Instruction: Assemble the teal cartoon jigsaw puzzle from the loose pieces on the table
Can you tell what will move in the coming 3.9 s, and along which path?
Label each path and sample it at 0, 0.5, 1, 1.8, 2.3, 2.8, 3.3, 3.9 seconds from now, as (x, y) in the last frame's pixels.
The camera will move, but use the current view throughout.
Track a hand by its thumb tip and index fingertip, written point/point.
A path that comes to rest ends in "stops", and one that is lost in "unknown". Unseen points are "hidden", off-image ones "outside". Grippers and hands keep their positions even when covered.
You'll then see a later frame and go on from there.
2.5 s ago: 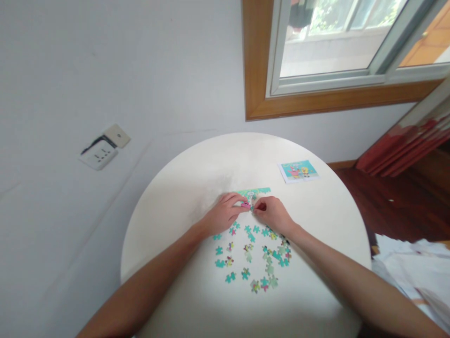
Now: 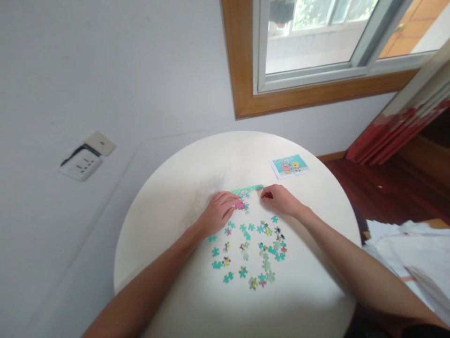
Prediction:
left hand: (234, 207)/(243, 202) (231, 212)/(245, 205) (232, 208)/(243, 204) (227, 197)/(227, 199) (217, 194)/(222, 193) (220, 198)/(224, 197) stops

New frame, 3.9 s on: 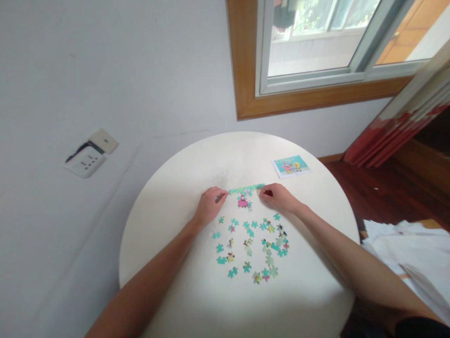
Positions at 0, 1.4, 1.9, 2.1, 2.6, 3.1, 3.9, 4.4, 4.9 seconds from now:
teal puzzle piece with a pink tip: (233, 225) (232, 228) (231, 228) (232, 225) (235, 197) (233, 199) stops
left hand: (226, 195)/(229, 196) (229, 230)/(235, 230) (229, 231)/(232, 231) (230, 228)/(231, 229) (236, 200)/(236, 199) (234, 200)/(235, 201) (233, 199)/(235, 201) (229, 203)/(239, 201) (229, 203)/(240, 201)

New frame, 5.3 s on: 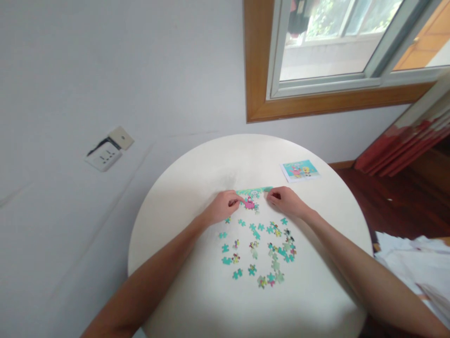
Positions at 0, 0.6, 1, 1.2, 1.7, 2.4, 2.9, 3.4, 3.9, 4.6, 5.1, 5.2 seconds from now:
teal puzzle piece with a pink patch: (271, 280) (271, 280) (271, 280) (271, 280) (271, 277) (265, 277) (265, 278) (264, 234) (257, 197) stops
right hand: (271, 198)/(270, 202) (270, 197)/(269, 201) (265, 215)/(263, 216) (269, 266)/(266, 264) (271, 283)/(268, 275) (268, 274)/(266, 278) (267, 283)/(264, 278) (265, 239)/(268, 241) (260, 196)/(259, 200) (261, 197)/(258, 196) stops

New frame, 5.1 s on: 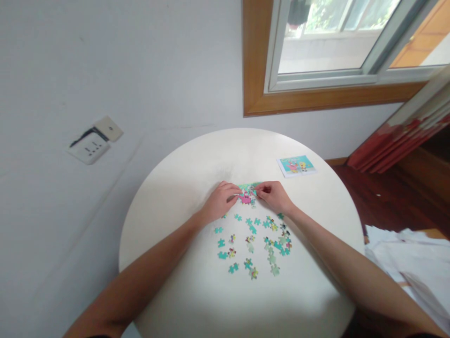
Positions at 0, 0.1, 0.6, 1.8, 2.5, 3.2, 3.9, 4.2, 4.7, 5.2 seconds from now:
teal puzzle piece with a pink patch: (253, 192) (252, 192) (248, 197) (251, 193) (251, 190) (252, 188) (243, 195) stops
left hand: (238, 196)/(244, 194) (241, 198)/(245, 193) (246, 202)/(246, 198) (241, 198)/(250, 198) (240, 199)/(250, 199) (239, 191)/(239, 189) (244, 195)/(244, 194) (244, 196)/(248, 192) (245, 199)/(246, 194) (242, 191)/(244, 190)
right hand: (257, 192)/(253, 192) (257, 192)/(253, 192) (250, 198)/(246, 197) (255, 192)/(249, 192) (254, 191)/(253, 193) (253, 189)/(254, 190) (242, 196)/(244, 201) (246, 195)/(245, 204) (246, 195)/(245, 205) (257, 187)/(255, 196)

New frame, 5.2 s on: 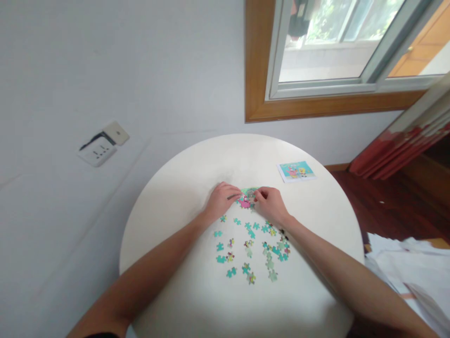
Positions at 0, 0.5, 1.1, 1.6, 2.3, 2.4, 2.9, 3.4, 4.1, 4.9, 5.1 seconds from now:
multicolored puzzle piece: (287, 251) (287, 251) (287, 251) (287, 251) (287, 251) (287, 251) (287, 251) (287, 251) (288, 249) (263, 201) (251, 196)
left hand: (242, 195)/(244, 195) (242, 197)/(246, 196) (239, 194)/(243, 195) (238, 194)/(244, 198) (239, 194)/(243, 199) (239, 194)/(243, 198) (235, 191)/(238, 191) (236, 193)/(236, 194) (237, 193)/(237, 194) (241, 198)/(246, 199) (244, 202)/(249, 203)
right hand: (256, 192)/(254, 201) (259, 189)/(257, 197) (260, 189)/(258, 197) (263, 187)/(260, 195) (265, 186)/(262, 194) (265, 186)/(263, 193) (271, 182)/(267, 187) (273, 197)/(271, 199) (291, 249)/(290, 247) (264, 201)/(264, 203) (254, 197)/(252, 200)

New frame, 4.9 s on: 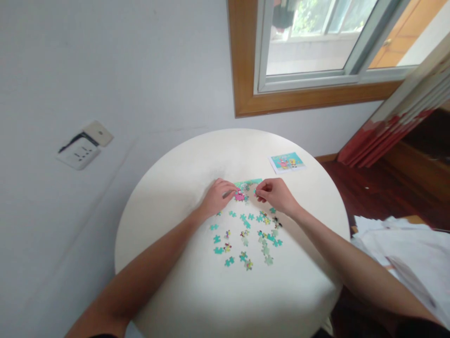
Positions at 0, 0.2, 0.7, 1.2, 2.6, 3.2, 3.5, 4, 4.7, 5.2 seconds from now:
multicolored puzzle piece: (256, 192) (244, 189) stops
left hand: (235, 191)/(240, 192) (238, 196)/(243, 196) (239, 197)/(245, 198) (239, 197)/(244, 198) (239, 197)/(244, 197) (239, 197)/(244, 197) (239, 197)/(244, 197) (240, 197)/(245, 196) stops
right hand: (257, 193)/(257, 194) (247, 190)/(246, 192) (247, 191)/(244, 194) (249, 188)/(246, 191) (253, 193)/(242, 195) (253, 192)/(242, 193) (257, 186)/(249, 186) stops

